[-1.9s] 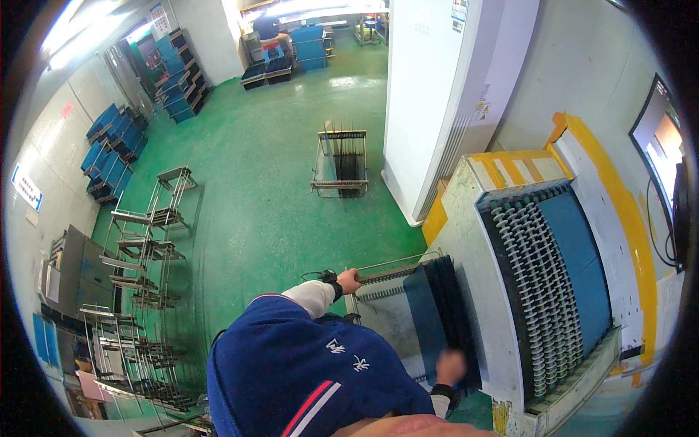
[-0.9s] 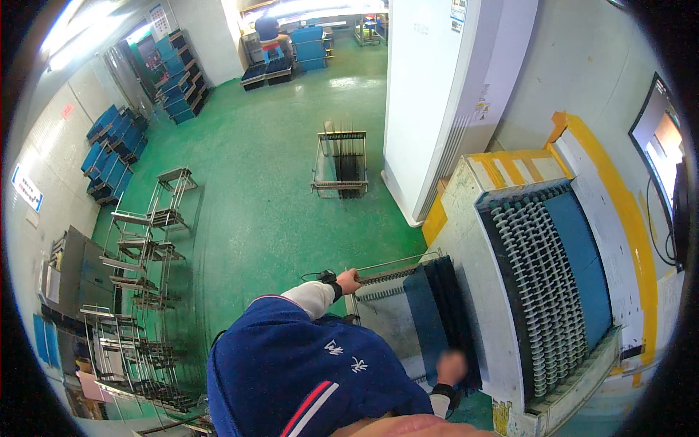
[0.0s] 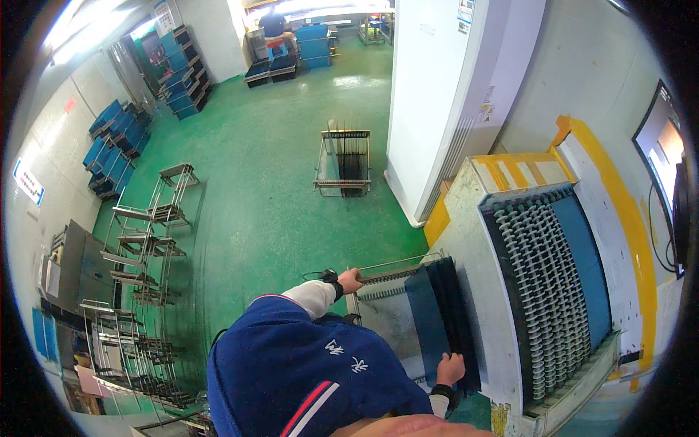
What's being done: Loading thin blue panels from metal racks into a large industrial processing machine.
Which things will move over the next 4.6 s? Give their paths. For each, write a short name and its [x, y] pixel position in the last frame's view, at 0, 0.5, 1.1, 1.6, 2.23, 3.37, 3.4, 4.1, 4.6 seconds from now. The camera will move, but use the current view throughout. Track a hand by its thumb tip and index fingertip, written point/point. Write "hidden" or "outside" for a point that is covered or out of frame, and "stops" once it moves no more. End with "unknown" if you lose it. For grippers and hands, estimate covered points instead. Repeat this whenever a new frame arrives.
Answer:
thin blue panel: [428, 324] [428, 324] [439, 320] [510, 298] [505, 281] [536, 276] [538, 274] [552, 268] [555, 269]
thin blue panel: hidden hidden [448, 308] [518, 306] [518, 292] [574, 360] [574, 361] [582, 358] [582, 355]
left hand: [361, 285]/[358, 277] [363, 285]/[359, 278] [383, 289]/[382, 280] [419, 310]/[419, 309] [427, 270]/[431, 274] [453, 248]/[457, 248] [455, 248]/[458, 248] [474, 243]/[478, 242] [475, 242]/[477, 243]
right hand: [446, 355]/[451, 359] [445, 356]/[450, 360] [459, 361]/[464, 365] [498, 372]/[505, 366] [519, 320]/[515, 315] [499, 380]/[492, 376] [500, 380]/[494, 378] [509, 378]/[504, 375] [512, 376]/[508, 371]

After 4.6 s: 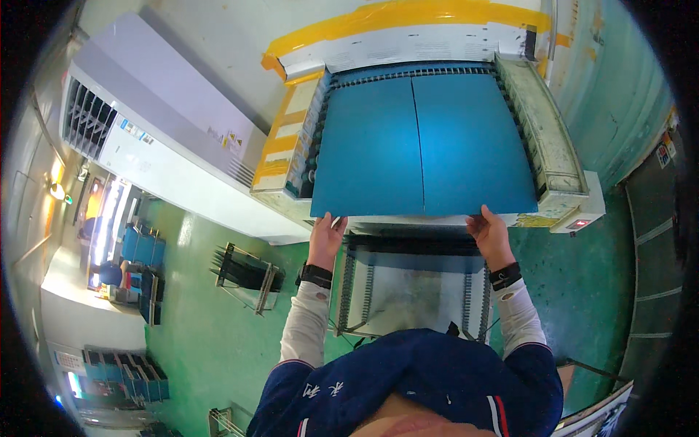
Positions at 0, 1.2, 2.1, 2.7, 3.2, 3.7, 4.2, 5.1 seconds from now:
thin blue panel: [369, 145] [320, 156] stops
thin blue panel: [474, 143] [414, 180] stops
left hand: [328, 214]/[330, 211] [330, 312]/[336, 308] [350, 318]/[354, 319] [356, 314]/[362, 312] [355, 325]/[361, 323] [349, 326]/[351, 323] [347, 319]/[339, 318] [351, 319]/[343, 316]
right hand: [486, 206]/[479, 210] [430, 254]/[432, 247] [428, 268]/[417, 251] [429, 264]/[419, 247] [425, 259]/[425, 254] [434, 259]/[439, 253] [441, 253]/[446, 248] [440, 254]/[446, 248]

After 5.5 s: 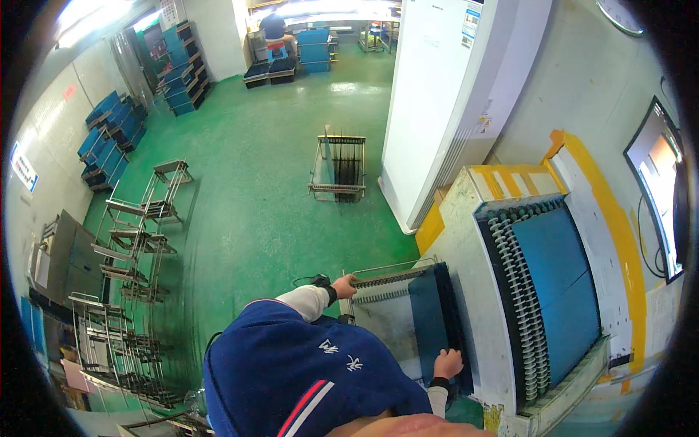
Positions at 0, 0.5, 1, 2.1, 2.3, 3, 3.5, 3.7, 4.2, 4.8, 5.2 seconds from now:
thin blue panel: [429, 327] [429, 327] [429, 327] [429, 327] [429, 327] [429, 327] [438, 320] [448, 319] [495, 311] [484, 285] [487, 290]
thin blue panel: hidden hidden hidden hidden hidden hidden hidden [466, 305] [506, 316] [506, 332] [506, 342]
left hand: [356, 292]/[355, 279] [354, 291]/[355, 280] [354, 292]/[355, 279] [355, 292]/[355, 280] [355, 293]/[355, 281] [355, 292]/[356, 279] [394, 291]/[398, 287] [422, 299]/[430, 294] [426, 295]/[428, 282] [412, 277]/[416, 280] [416, 277]/[421, 278]
right hand: [443, 353]/[448, 355] [443, 352]/[449, 355] [443, 353]/[449, 355] [444, 352]/[449, 355] [444, 352]/[449, 354] [445, 352]/[451, 354] [451, 352]/[456, 356] [471, 357]/[476, 360] [499, 360]/[501, 357] [501, 327]/[495, 321] [501, 381]/[500, 373]

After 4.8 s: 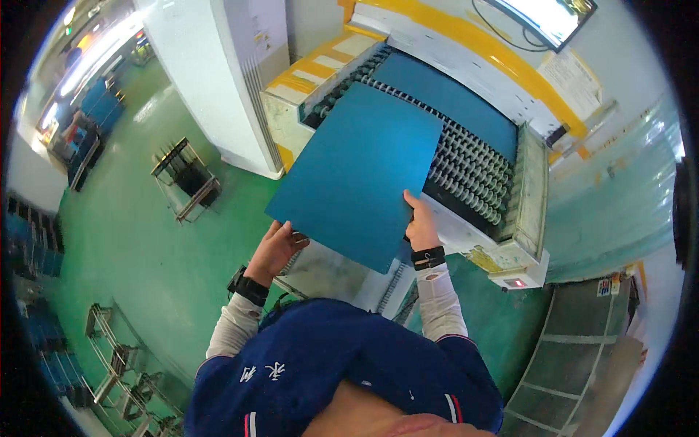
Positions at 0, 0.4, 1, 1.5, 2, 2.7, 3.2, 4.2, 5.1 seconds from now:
thin blue panel: [358, 173] [367, 174] [373, 158] [375, 153] [379, 148] [385, 142] [388, 139] [394, 130] [381, 122]
thin blue panel: [416, 193] [434, 196] [465, 205] [476, 199] [486, 190] [487, 184] [489, 181] [490, 177] [466, 172]
left hand: [290, 223]/[297, 221] [293, 221]/[298, 217] [295, 207]/[296, 208] [297, 201]/[301, 197] [299, 193]/[303, 188] [306, 183]/[306, 183] [306, 179]/[311, 174] [300, 175]/[308, 167] [266, 252]/[269, 246]
right hand: [410, 191]/[401, 190] [454, 233]/[448, 226] [456, 289]/[452, 281] [468, 287]/[464, 282] [473, 274]/[471, 270] [473, 268]/[471, 264] [475, 262]/[473, 258] [477, 256]/[475, 251] [382, 240]/[389, 225]

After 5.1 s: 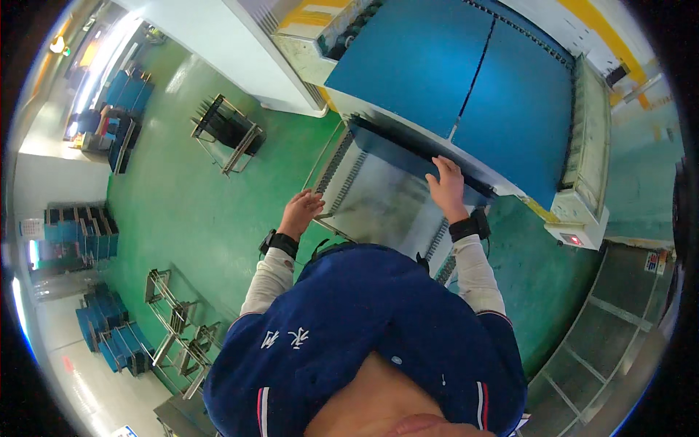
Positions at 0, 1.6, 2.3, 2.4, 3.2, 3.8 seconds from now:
left hand: [306, 195]/[311, 189] [323, 218]/[321, 211] [325, 219]/[317, 204] [325, 220]/[317, 204] [326, 226]/[313, 204] [328, 225]/[313, 202]
right hand: [430, 177]/[437, 160] [434, 177]/[436, 174] [437, 177]/[442, 174] stops

